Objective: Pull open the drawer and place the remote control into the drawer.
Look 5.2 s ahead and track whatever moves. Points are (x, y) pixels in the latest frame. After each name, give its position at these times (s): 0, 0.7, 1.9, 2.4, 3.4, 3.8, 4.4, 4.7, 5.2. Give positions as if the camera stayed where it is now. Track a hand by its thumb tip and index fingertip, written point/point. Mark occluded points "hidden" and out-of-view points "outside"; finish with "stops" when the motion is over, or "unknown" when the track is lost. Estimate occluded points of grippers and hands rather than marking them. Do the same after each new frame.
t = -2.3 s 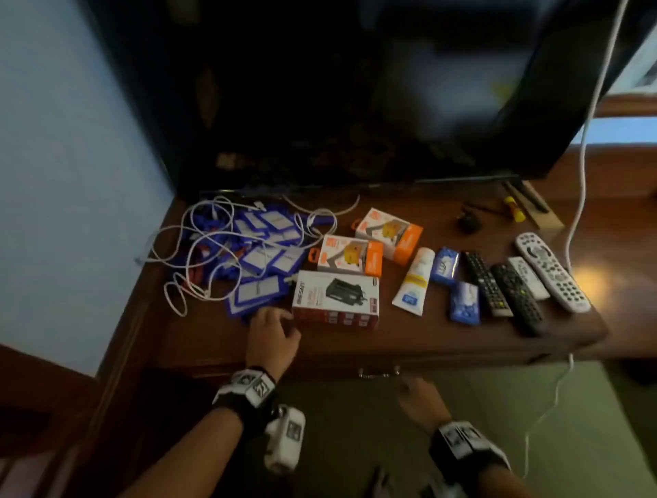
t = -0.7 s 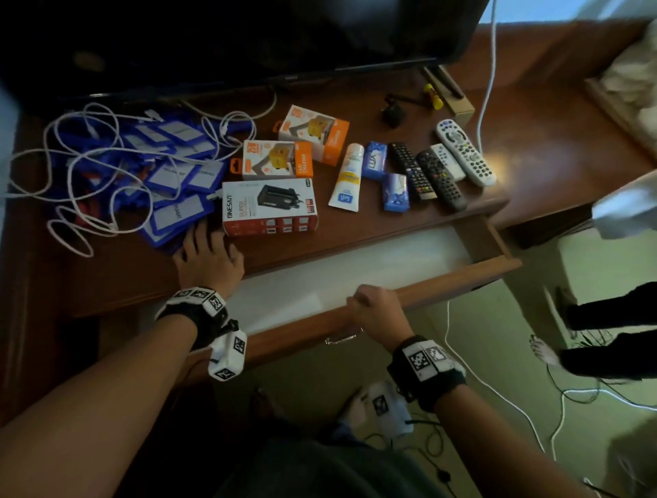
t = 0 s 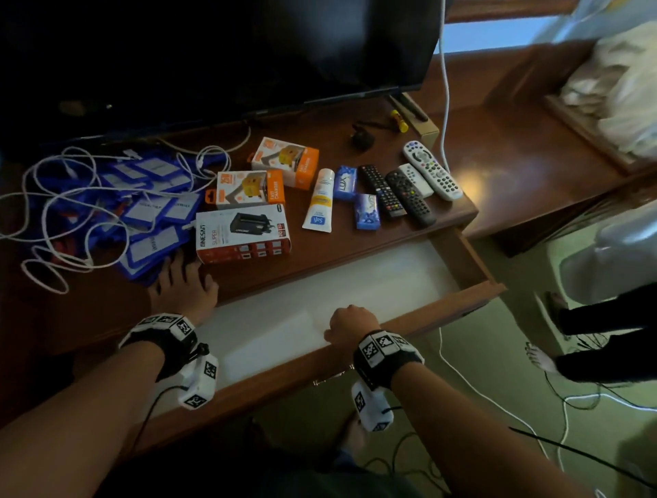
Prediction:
wooden drawer: (313, 327) (311, 371) stops
large white remote control: (432, 170) (432, 170) (444, 161) (459, 175) (491, 279) (470, 296) (468, 300) (467, 295) (481, 297)
small white remote control: (417, 181) (417, 181) (417, 181) (423, 181) (464, 293) (443, 308) (437, 315) stops
left hand: (207, 277)/(196, 264) (206, 283)/(195, 269) (434, 200)/(426, 182) (433, 198)/(414, 166) (484, 315)/(452, 272) (460, 329)/(425, 287) (451, 341)/(420, 301) (436, 331)/(417, 295) (441, 321)/(418, 303)
right hand: (330, 330)/(340, 333) (348, 380)/(364, 397) (442, 194)/(438, 173) (453, 217)/(451, 199) (470, 290)/(474, 295) (450, 308)/(465, 299) (447, 317)/(454, 300) (445, 313)/(453, 295) (447, 293)/(425, 276)

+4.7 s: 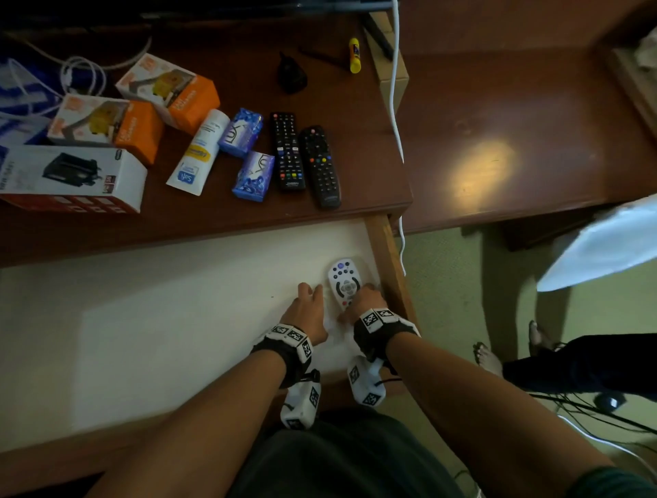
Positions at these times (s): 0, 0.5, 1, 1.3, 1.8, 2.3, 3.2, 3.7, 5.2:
large white remote control: (353, 305) (361, 314) (377, 311) (381, 315) (368, 303) stops
small white remote control: (328, 313) (329, 315) (350, 324) (357, 338) (357, 333) stops
rectangular black remote control: (288, 151) (288, 151) (288, 151) (288, 151) (288, 151) (287, 144) (332, 160) (315, 261) (289, 325)
rounded black remote control: (320, 166) (320, 166) (320, 166) (320, 166) (320, 166) (316, 155) (371, 187) (355, 261) (320, 322)
left hand: (322, 333)/(319, 287) (332, 324)/(322, 295) (355, 325)/(341, 302) (361, 328)/(350, 309) (344, 274)/(341, 265) (295, 175)/(292, 149) (340, 186)/(320, 143) (334, 270)/(307, 243) (299, 316)/(277, 288)
right hand: (342, 315)/(365, 294) (351, 293)/(338, 266) (360, 277)/(357, 264) (360, 282)/(358, 270) (349, 245)/(358, 251) (316, 184)/(311, 154) (359, 209)/(382, 163) (339, 238)/(350, 234) (307, 314)/(318, 281)

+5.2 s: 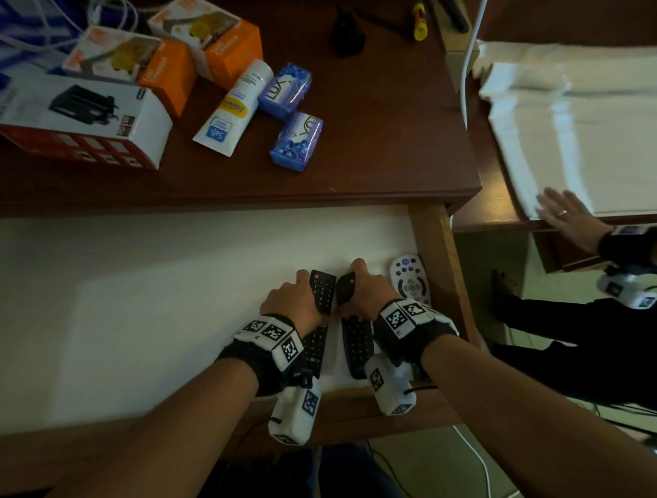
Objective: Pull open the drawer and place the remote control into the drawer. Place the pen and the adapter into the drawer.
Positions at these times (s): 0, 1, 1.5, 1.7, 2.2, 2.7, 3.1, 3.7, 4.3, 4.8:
rectangular black remote control: (316, 323) (341, 337) (339, 341) (337, 347) (351, 333) stops
rounded black remote control: (354, 323) (368, 335) (368, 338) (368, 344) (374, 320) stops
black plug adapter: (347, 34) (347, 34) (347, 34) (347, 34) (347, 34) (349, 34) (346, 44) (344, 48) (341, 88) (350, 143)
thin black pen: (382, 21) (382, 21) (382, 21) (382, 21) (382, 21) (382, 21) (382, 21) (379, 17) (366, 58) (374, 130)
yellow glue stick: (420, 22) (420, 22) (420, 22) (420, 22) (420, 22) (420, 22) outside outside (389, 31) (408, 107)
left hand: (329, 315)/(305, 279) (345, 340)/(329, 283) (343, 328)/(331, 299) (331, 303)/(322, 288) (368, 130)/(363, 128) (356, 42)/(349, 7) (360, 55)/(357, 11) (357, 60)/(355, 14) (352, 81)/(350, 57) (364, 140)/(358, 113)
right hand: (339, 313)/(353, 276) (364, 314)/(367, 282) (358, 303)/(367, 280) (341, 295)/(350, 292) (375, 154)/(372, 158) (403, 22)/(404, 16) (390, 27)/outside (388, 26)/(395, 34) (384, 66)/(389, 50) (374, 142)/(390, 139)

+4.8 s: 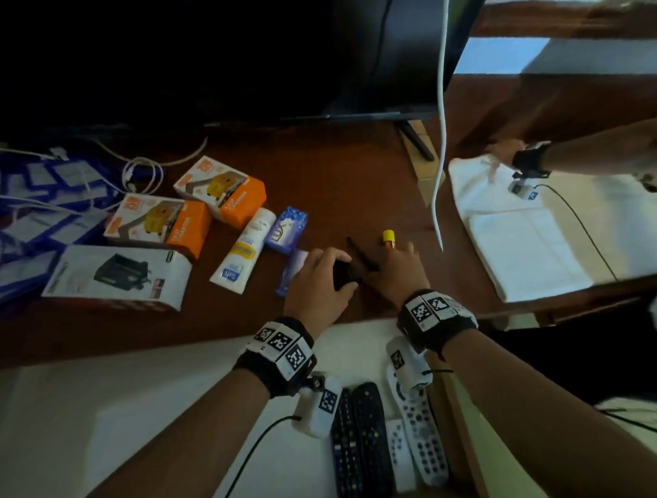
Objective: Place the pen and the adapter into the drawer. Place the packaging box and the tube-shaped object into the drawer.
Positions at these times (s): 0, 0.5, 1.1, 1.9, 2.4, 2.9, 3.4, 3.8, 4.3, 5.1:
black plug adapter: (343, 273) (341, 366) (334, 358) (334, 349) (352, 348) (389, 340) (395, 343) (392, 341) (395, 343) (386, 346)
thin black pen: (362, 256) (377, 358) (366, 335) (395, 336) stops
yellow glue stick: (389, 242) (390, 354) (396, 344) (401, 334) stops
left hand: (355, 282)/(349, 259) (349, 385)/(347, 358) (342, 369)/(337, 349) (351, 366)/(332, 335) (365, 360)/(355, 334) (391, 363)/(393, 329) (398, 372)/(390, 331) (398, 370)/(400, 332) (401, 356)/(382, 323) (301, 389)/(308, 384)
right hand: (364, 270)/(377, 261) (379, 386)/(388, 385) (367, 346)/(371, 331) (423, 363)/(432, 351) (433, 389)/(433, 389) (435, 394)/(436, 391) (435, 393)/(430, 387) (438, 395)/(429, 383) (436, 395)/(431, 389) (412, 391)/(430, 369)

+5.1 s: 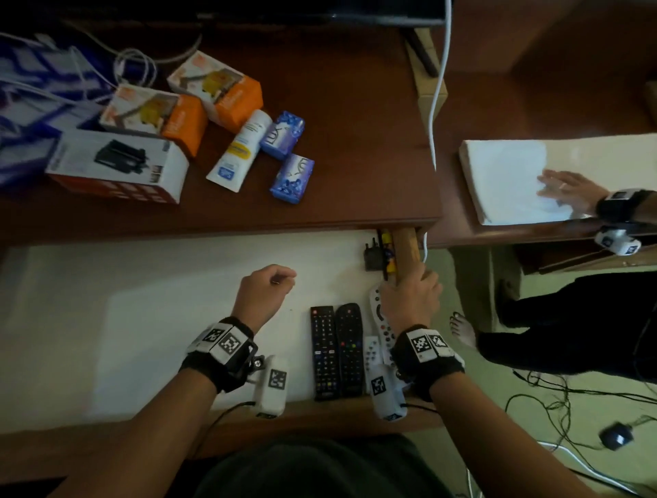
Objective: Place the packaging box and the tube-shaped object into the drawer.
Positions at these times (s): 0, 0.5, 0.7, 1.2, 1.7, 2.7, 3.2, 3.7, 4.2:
blue Lux soap bar: (293, 178) (293, 178) (293, 177) (292, 192) (304, 216) (294, 291) (286, 297) (285, 314) (293, 322)
blue Lux soap bar: (282, 135) (282, 135) (282, 135) (290, 136) (295, 170) (268, 339) (268, 337) (296, 362) (297, 370)
left hand: (291, 280)/(298, 276) (263, 206)/(269, 202) (263, 169)/(268, 145) (273, 148)/(294, 121) (286, 188)/(303, 152) (259, 365)/(273, 321) (262, 362)/(258, 318) (283, 381)/(278, 352) (294, 355)/(289, 336)
right hand: (391, 289)/(409, 272) (313, 200)/(318, 197) (285, 195)/(296, 159) (281, 218)/(298, 183) (295, 245)/(309, 212) (290, 310)/(303, 283) (291, 310)/(287, 280) (304, 310)/(288, 289) (300, 318)/(294, 299)

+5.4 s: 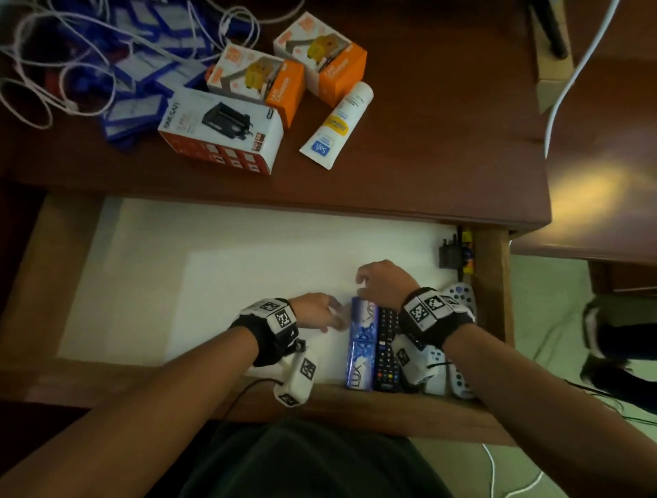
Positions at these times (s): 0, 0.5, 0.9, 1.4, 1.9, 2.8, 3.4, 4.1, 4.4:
white and yellow tube: (337, 125) (337, 125) (345, 127) (359, 168) (374, 199) (329, 322) (332, 337) stops
orange and white charger box: (320, 56) (320, 56) (323, 59) (328, 66) (366, 86) (268, 309) (265, 308) (298, 338) (296, 340)
left hand: (349, 327)/(344, 310) (286, 151)/(295, 148) (305, 65)/(301, 33) (343, 85)/(308, 22) (367, 120)/(334, 37) (256, 359)/(268, 285) (265, 333)/(251, 271) (296, 357)/(297, 300) (307, 357)/(288, 298)
right hand: (357, 290)/(357, 286) (337, 141)/(348, 123) (310, 152)/(322, 133) (336, 203)/(339, 185) (349, 233)/(356, 208) (313, 304)/(335, 279) (312, 326)/(323, 297) (331, 322)/(334, 300) (336, 318)/(337, 302)

